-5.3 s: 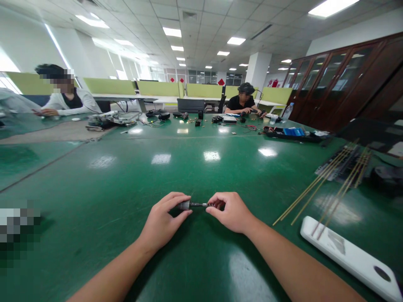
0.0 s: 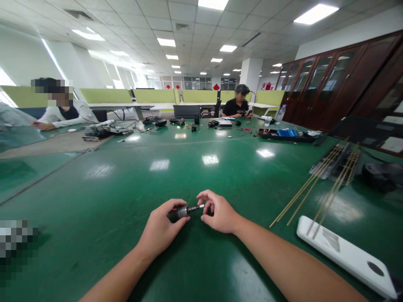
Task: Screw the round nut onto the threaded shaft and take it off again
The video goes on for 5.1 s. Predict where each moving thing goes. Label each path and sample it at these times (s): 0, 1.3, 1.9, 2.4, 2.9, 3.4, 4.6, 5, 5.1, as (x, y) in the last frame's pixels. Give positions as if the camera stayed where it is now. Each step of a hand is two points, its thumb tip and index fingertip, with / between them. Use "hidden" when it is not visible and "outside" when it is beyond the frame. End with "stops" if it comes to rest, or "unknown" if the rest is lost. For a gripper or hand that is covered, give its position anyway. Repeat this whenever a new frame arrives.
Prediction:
threaded shaft with grey cylindrical body: (184, 211) (189, 218) (188, 218) (187, 217) (187, 216) (186, 215) (184, 212) stops
small dark round nut: (190, 210) (198, 216) (197, 216) (197, 215) (198, 214) (201, 212) (208, 211) stops
left hand: (186, 217)/(187, 204) (190, 222)/(193, 212) (190, 222)/(193, 211) (190, 221)/(192, 211) (190, 220)/(191, 210) (189, 219)/(190, 208) (185, 217)/(187, 207) stops
right hand: (204, 219)/(198, 200) (197, 219)/(195, 217) (198, 219)/(196, 218) (198, 219)/(197, 217) (199, 217)/(199, 215) (200, 216)/(200, 214) (202, 215)/(202, 214) stops

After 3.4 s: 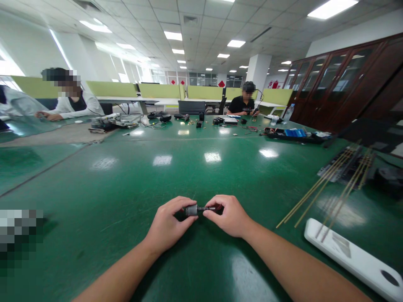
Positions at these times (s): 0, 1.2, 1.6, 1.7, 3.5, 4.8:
small dark round nut: (207, 209) (215, 208) (216, 207) (216, 207) (210, 227) hidden
left hand: (195, 215)/(197, 205) (191, 213)/(193, 202) (190, 213)/(193, 202) (191, 213)/(193, 202) (172, 272)/(178, 241) unknown
right hand: (206, 213)/(207, 211) (209, 212)/(209, 211) (209, 211)/(210, 210) (210, 211)/(210, 210) (212, 229)/(206, 226) (211, 239)/(201, 230)

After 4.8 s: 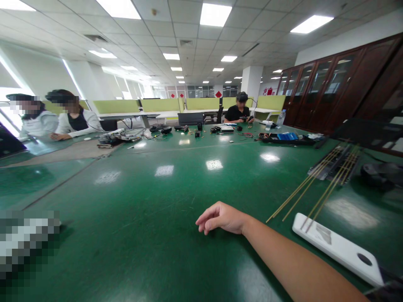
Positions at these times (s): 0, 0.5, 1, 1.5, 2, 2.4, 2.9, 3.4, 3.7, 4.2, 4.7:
threaded shaft with grey cylindrical body: hidden hidden (142, 228) (190, 211) stops
right hand: (205, 229)/(198, 224) (206, 232)/(197, 225) (204, 227)/(199, 215) (207, 220)/(202, 203) (204, 217)/(200, 209) (200, 213)/(198, 211) (200, 213)/(197, 211) (200, 212)/(198, 210) stops

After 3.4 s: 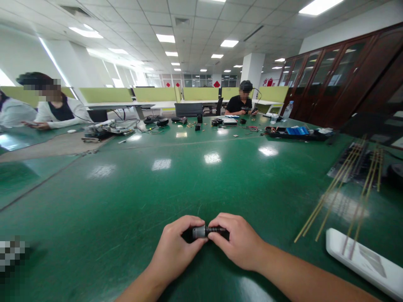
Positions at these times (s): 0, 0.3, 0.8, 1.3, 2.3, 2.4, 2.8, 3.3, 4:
threaded shaft with grey cylindrical body: (200, 232) (200, 232) (200, 230) (200, 230) (198, 228) (198, 228) (197, 227) (195, 225) (193, 222)
small dark round nut: (210, 231) (210, 230) (210, 229) (211, 228) (215, 226) (216, 226) (218, 224) (220, 222) (224, 219)
left hand: (202, 237)/(204, 225) (203, 236)/(204, 225) (203, 235)/(204, 225) (202, 234)/(204, 224) (201, 232)/(203, 222) (200, 232)/(202, 222) (199, 230)/(201, 220) (198, 230)/(199, 219) (197, 227)/(197, 216)
right hand: (213, 235)/(209, 232) (212, 235)/(211, 232) (214, 233)/(212, 232) (214, 231)/(213, 231) (214, 229)/(215, 230) (214, 229)/(215, 230) (216, 228)/(216, 229) (216, 226)/(218, 227) (218, 222)/(219, 223)

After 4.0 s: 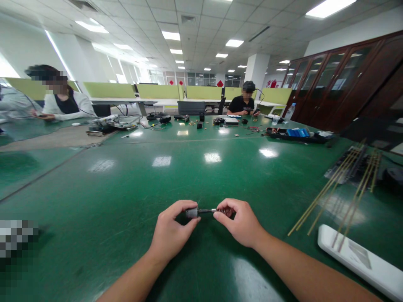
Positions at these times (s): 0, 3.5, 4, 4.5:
threaded shaft with grey cylindrical body: (193, 212) hidden hidden (169, 234)
right hand: (216, 213)/(218, 214) (223, 251)/(211, 239) (223, 252)/(210, 240) (222, 230)/(216, 220)

